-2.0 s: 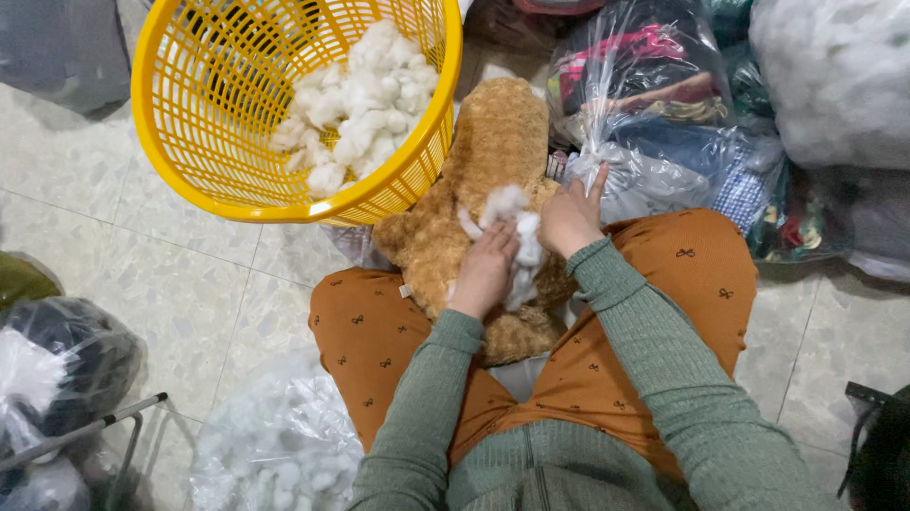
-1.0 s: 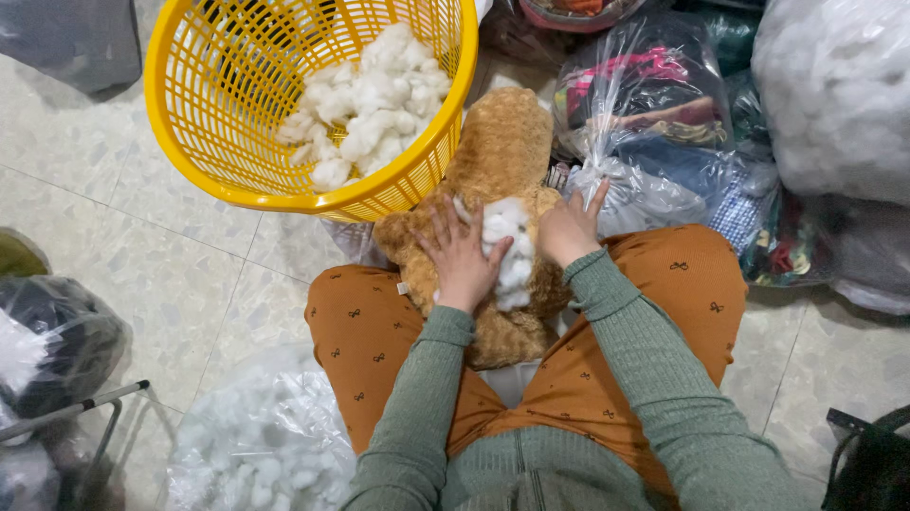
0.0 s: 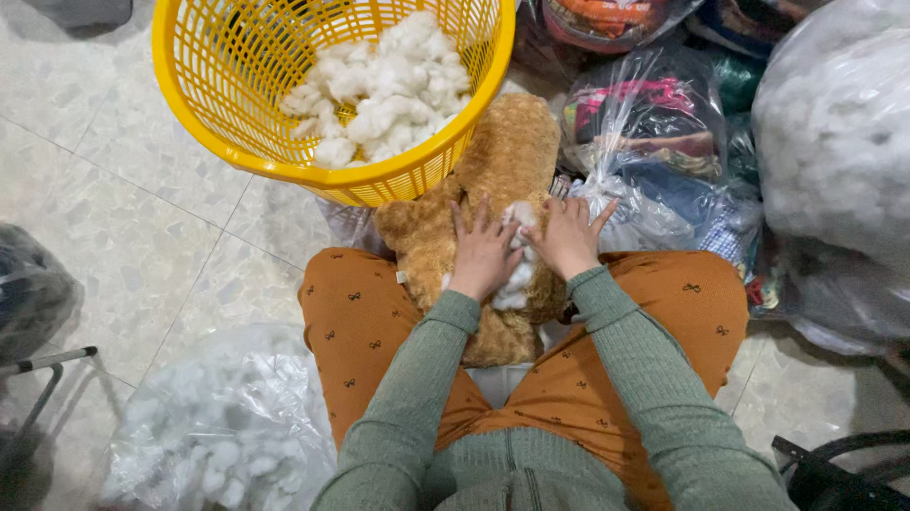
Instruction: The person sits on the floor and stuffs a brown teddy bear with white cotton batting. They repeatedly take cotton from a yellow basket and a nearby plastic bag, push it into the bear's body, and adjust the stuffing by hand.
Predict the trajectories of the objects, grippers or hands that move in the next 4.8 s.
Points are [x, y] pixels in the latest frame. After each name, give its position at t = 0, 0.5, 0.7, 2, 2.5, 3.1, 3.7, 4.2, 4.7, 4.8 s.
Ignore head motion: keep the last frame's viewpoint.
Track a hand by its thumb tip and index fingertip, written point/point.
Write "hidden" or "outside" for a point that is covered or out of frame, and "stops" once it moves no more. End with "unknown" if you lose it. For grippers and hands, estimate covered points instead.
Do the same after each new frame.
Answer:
brown teddy bear: [483, 230] [494, 228] [493, 229] [504, 237] stops
wad of white cotton stuffing: [516, 255] [515, 257] [517, 260] [534, 247] [519, 250] [531, 251] [540, 262] [537, 264] [529, 267] [526, 266]
left hand: [527, 248]/[521, 219] [476, 243]/[463, 215] [476, 297]/[470, 256] [502, 281]/[514, 255] [483, 282]/[483, 250] [502, 272]/[502, 243] [499, 272]/[478, 224] [493, 275]/[459, 226] [485, 277]/[468, 225] [486, 279]/[465, 226]
right hand: [528, 230]/[552, 207] [519, 223]/[536, 179] [508, 228]/[531, 183] [526, 275]/[569, 231] [520, 275]/[545, 233] [521, 271]/[551, 229] [541, 268]/[581, 219] [541, 263]/[575, 214] [509, 264]/[521, 232] [506, 284]/[522, 257]

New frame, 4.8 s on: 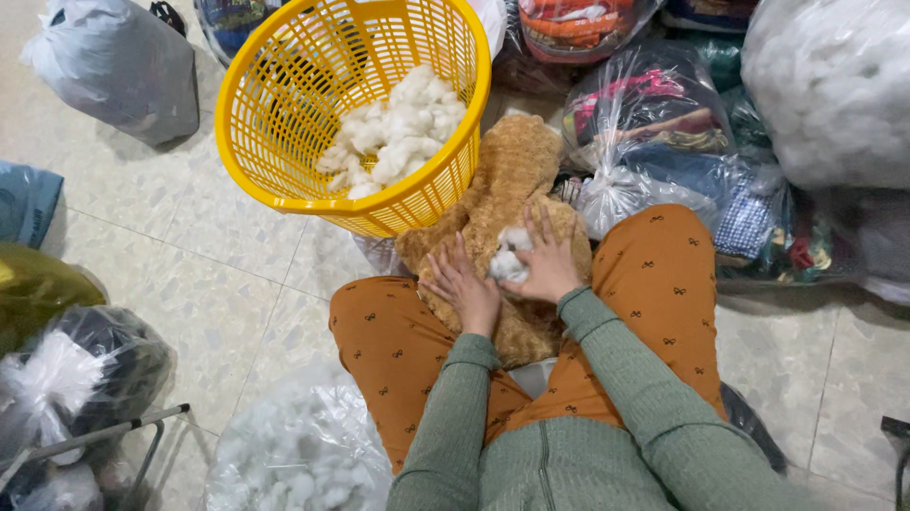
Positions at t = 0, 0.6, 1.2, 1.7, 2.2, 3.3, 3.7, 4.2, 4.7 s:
right hand: [506, 283]/[518, 257] [518, 258]/[527, 233] [555, 219]/[561, 199] [541, 234]/[534, 204] [516, 244]/[525, 211] [538, 247]/[536, 204] [524, 239]/[529, 215] [519, 247]/[530, 202] [552, 240]/[559, 203]

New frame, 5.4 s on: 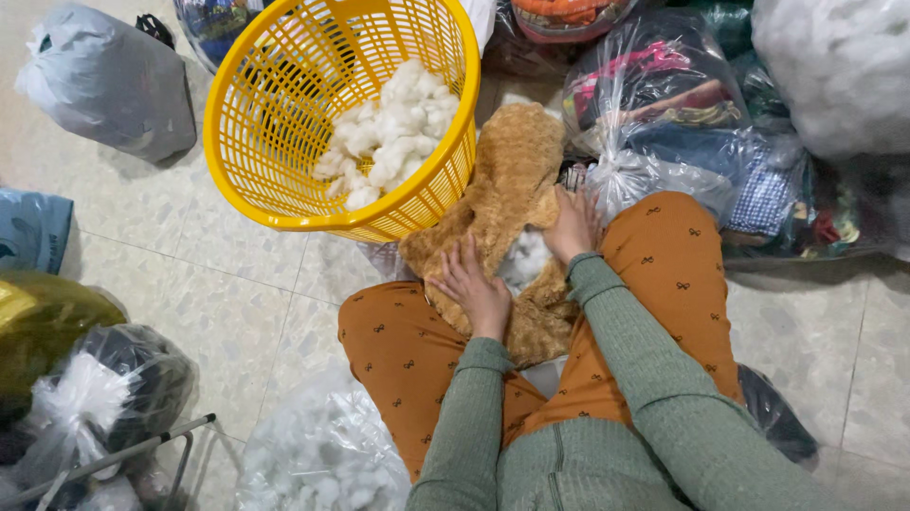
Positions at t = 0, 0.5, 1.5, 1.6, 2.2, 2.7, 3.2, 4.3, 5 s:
yellow plastic basket: [343, 111] [343, 111] [343, 111] [343, 111] [343, 111] [343, 111] [343, 111] [351, 105] [327, 101]
wad of white cotton stuffing: [525, 258] [525, 257] [525, 255] [526, 256] [518, 254] [518, 253] [521, 253] [519, 240] [519, 240]
left hand: [493, 281]/[468, 235] [496, 282]/[472, 235] [496, 281]/[473, 236] [496, 281]/[472, 237] [497, 278]/[476, 233] [500, 277]/[474, 234] [504, 277]/[473, 235] [421, 234]/[417, 232] [355, 215]/[335, 246]
right hand: [541, 229]/[562, 186] [524, 243]/[530, 189] [535, 236]/[551, 188] [536, 237]/[552, 190] [530, 239]/[545, 195] [529, 240]/[543, 195] [519, 245]/[536, 201] [517, 251]/[529, 206] [521, 253]/[528, 208]

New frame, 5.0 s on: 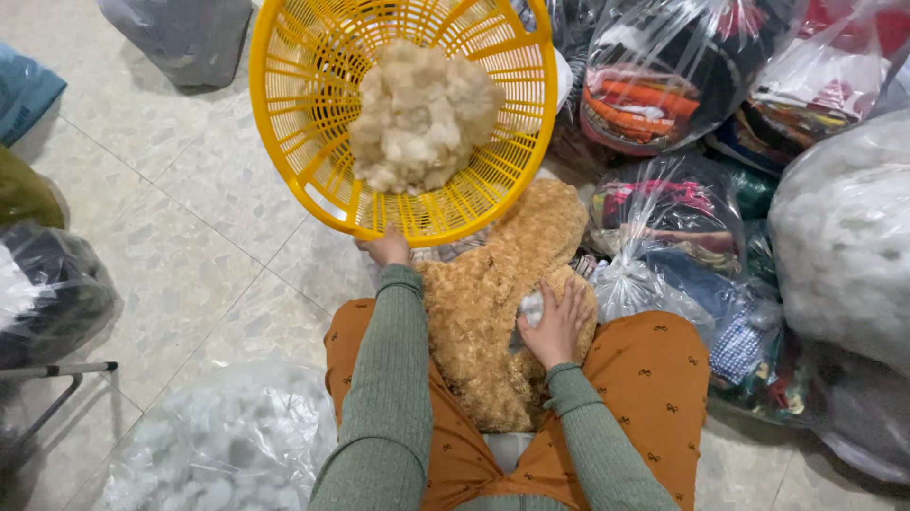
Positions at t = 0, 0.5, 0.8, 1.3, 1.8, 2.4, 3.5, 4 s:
yellow plastic basket: [404, 102] [380, 112] [426, 133] [434, 131] [395, 119] [350, 120] [515, 98] [510, 96]
left hand: [385, 215]/[349, 234] [458, 239]/[444, 222] [462, 259]/[451, 250] [446, 250]/[452, 236] [434, 237]/[440, 220] [438, 239]/[454, 211] [460, 216]/[462, 209] [428, 211]/[432, 192]
right hand: [523, 317]/[545, 279] [519, 308]/[544, 271] [491, 296]/[506, 266] [492, 299]/[503, 270] [493, 298]/[503, 269] [492, 300]/[500, 268] [491, 296]/[500, 266] [499, 299]/[499, 265]

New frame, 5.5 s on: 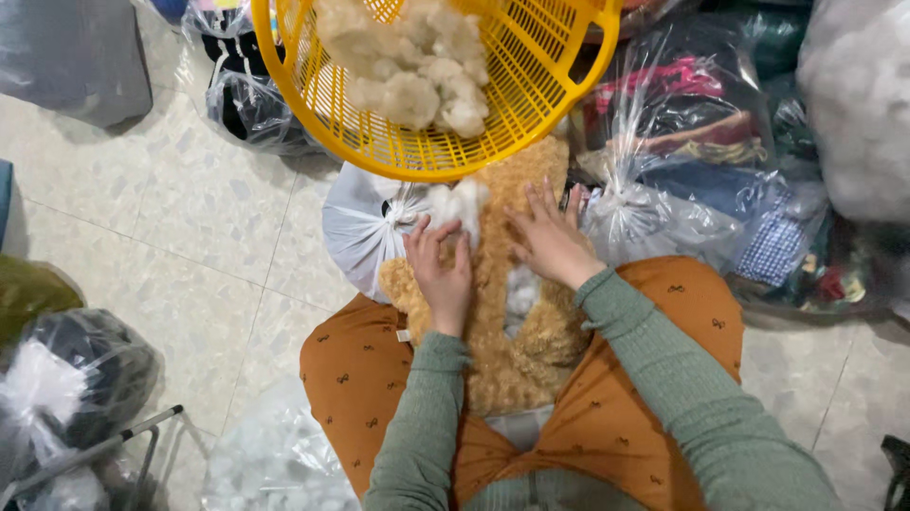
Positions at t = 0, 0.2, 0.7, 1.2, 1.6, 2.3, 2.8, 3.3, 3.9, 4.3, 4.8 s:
brown teddy bear: [495, 281] [492, 282] [492, 259] [504, 260] [498, 253] [509, 245] [524, 274] [517, 283] [505, 295] [517, 304] [487, 241]
small white cotton clump: [455, 209] [486, 268] [519, 266] [523, 279] [522, 257] hidden hidden hidden hidden hidden hidden
left hand: [464, 237]/[457, 228] [491, 293]/[484, 286] [518, 304]/[526, 279] [526, 316]/[514, 294] [527, 306]/[527, 279] [534, 316]/[531, 285] [481, 279]/[484, 259] [490, 264]/[497, 247] [481, 264]/[489, 249] [517, 224]/[522, 207] [467, 175]/[464, 159]
right hand: [515, 253]/[509, 210] [524, 262]/[529, 221] [537, 292]/[530, 239] [530, 284]/[530, 236] [531, 285]/[532, 240] [519, 259]/[508, 213] [525, 261]/[508, 231] [501, 270]/[504, 248] [493, 280]/[497, 266] [539, 291]/[530, 242] [499, 255]/[476, 205]

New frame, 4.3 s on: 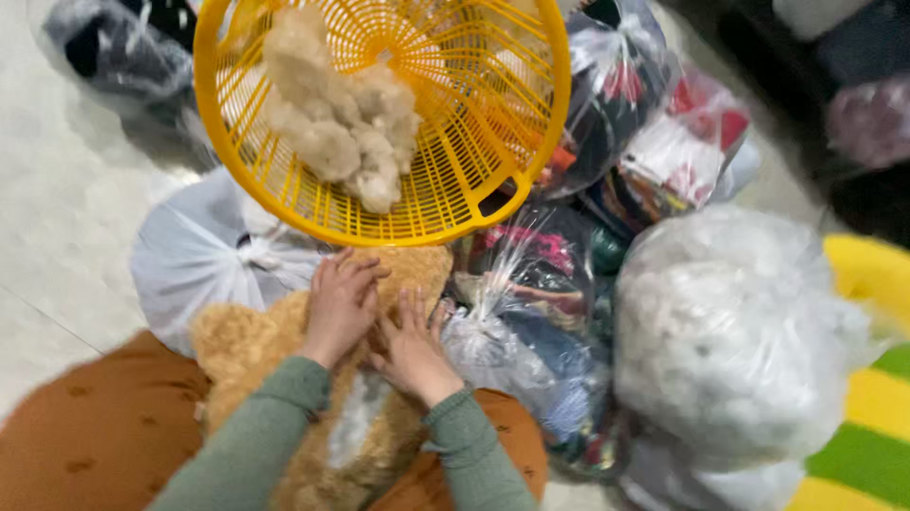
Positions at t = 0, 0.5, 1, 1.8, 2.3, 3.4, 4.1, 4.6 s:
brown teddy bear: [341, 369] [335, 292] [389, 293] [367, 331] [369, 332] [359, 314] stops
fluffy white cotton clump: [377, 182] [377, 182] [387, 133] [377, 185] [384, 318] [386, 334] [390, 345] [385, 332]
left hand: [373, 285]/[385, 271] [341, 216]/[343, 199] [394, 188]/[399, 168] [365, 229]/[359, 212] [374, 391]/[376, 374] [370, 383]/[379, 357] [383, 354]/[391, 321] [371, 333]/[361, 316]
right hand: [370, 361]/[379, 307] [342, 311]/[338, 249] [382, 311]/[385, 265] [408, 292]/[430, 251] [382, 316]/[393, 269] [396, 328]/[420, 278] [394, 325]/[447, 271] [389, 326]/[437, 271]

